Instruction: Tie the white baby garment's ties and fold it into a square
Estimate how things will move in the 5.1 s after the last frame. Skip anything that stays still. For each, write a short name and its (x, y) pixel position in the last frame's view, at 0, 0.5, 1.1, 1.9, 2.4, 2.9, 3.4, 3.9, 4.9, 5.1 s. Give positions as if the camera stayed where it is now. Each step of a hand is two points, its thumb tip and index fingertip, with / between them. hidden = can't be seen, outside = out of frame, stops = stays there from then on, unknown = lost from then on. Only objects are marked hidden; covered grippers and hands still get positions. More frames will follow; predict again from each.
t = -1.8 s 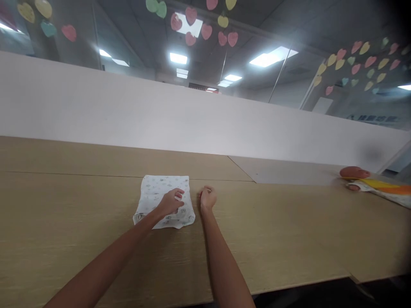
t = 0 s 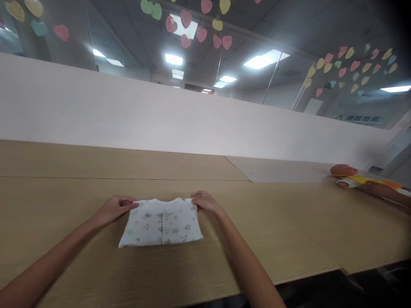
white patterned baby shirt: (162, 222) (162, 221) (164, 223) (164, 223) (164, 223) (169, 186) (163, 235) (161, 241) (163, 227) (163, 226)
left hand: (140, 202)/(139, 204) (137, 203)/(139, 202) (135, 205)/(136, 206) (129, 203)/(132, 197) (132, 201)/(138, 199) (122, 171)/(122, 173) (137, 184)/(135, 186) (103, 194)/(98, 195) (165, 196)/(166, 196) (165, 196)/(166, 196)
right hand: (195, 202)/(192, 199) (191, 203)/(191, 199) (193, 204)/(194, 200) (196, 198)/(194, 199) (190, 199)/(192, 204) (211, 170)/(212, 173) (193, 182)/(198, 186) (211, 194)/(215, 197) (171, 196)/(168, 196) (170, 196)/(168, 196)

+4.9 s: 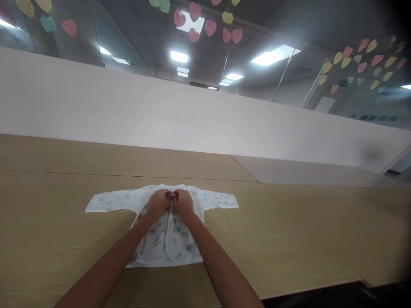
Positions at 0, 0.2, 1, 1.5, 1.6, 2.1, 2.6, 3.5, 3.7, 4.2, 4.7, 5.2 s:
left hand: (170, 195)/(171, 195) (169, 195)/(170, 195) (171, 193)/(173, 193) (169, 206)/(172, 196) (168, 207)/(172, 196) (171, 203)/(173, 194) (175, 212)/(173, 206) (170, 221)/(166, 210) (170, 220)/(166, 211) (172, 204)/(170, 202) (167, 192)/(170, 191) (169, 194)/(172, 194)
right hand: (176, 195)/(173, 196) (175, 195)/(173, 195) (177, 195)/(173, 191) (177, 207)/(171, 205) (177, 207)/(171, 204) (178, 204)/(177, 195) (175, 201)/(176, 205) (173, 225)/(176, 227) (173, 226)/(174, 227) (172, 220)/(178, 219) (173, 195)/(174, 196) (176, 194)/(175, 197)

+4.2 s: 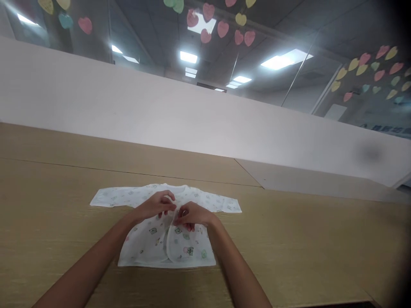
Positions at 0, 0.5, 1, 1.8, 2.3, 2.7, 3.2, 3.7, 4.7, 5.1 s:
left hand: (175, 205)/(174, 202) (170, 192)/(173, 192) (172, 194)/(175, 195) (175, 193)/(175, 195) (171, 193)/(172, 196) (166, 196)/(168, 199) (172, 207)/(176, 206) (174, 208)/(176, 209) (173, 205)/(175, 203) (174, 202)/(175, 201)
right hand: (174, 221)/(180, 221) (176, 196)/(177, 196) (179, 195)/(178, 197) (177, 199)/(176, 198) (177, 197)/(176, 197) (179, 197)/(177, 199) (180, 206)/(180, 209) (179, 206)/(177, 204) (179, 204)/(176, 200) (177, 208)/(174, 201)

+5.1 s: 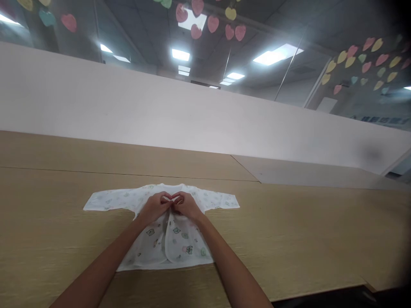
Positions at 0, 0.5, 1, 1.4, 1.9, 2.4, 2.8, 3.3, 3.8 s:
left hand: (171, 201)/(172, 200) (165, 204)/(170, 202) (171, 217)/(175, 221) (171, 223)/(174, 224) (172, 220)/(172, 217) (171, 218)/(172, 214) (168, 220)/(170, 219) (167, 225)/(167, 217) (146, 201)/(145, 192)
right hand: (174, 207)/(171, 200) (175, 205)/(175, 200) (174, 221)/(181, 224) (177, 222)/(180, 223) (173, 221)/(177, 222) (173, 224)/(174, 224) (172, 225)/(175, 224) (171, 227)/(177, 226) (207, 192)/(204, 189)

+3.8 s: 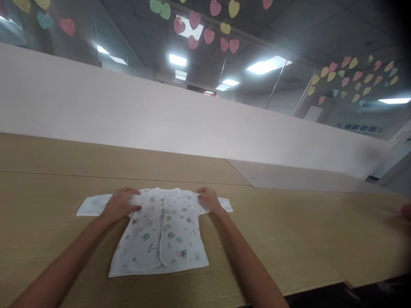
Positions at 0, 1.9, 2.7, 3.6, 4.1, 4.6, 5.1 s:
white patterned baby shirt: (162, 229) (160, 208) (154, 207) (158, 208) (158, 207) (160, 207) (161, 224)
left hand: (142, 205)/(141, 197) (91, 202)/(87, 200) (90, 202)/(86, 196) (162, 197)/(158, 185) (176, 206)/(177, 196) (118, 225)/(129, 213) (118, 243)/(127, 236)
right hand: (202, 196)/(199, 193) (227, 200)/(223, 192) (157, 203)/(158, 190) (178, 188)/(177, 186) (180, 188)/(180, 186) (193, 212)/(186, 211) (201, 234)/(191, 233)

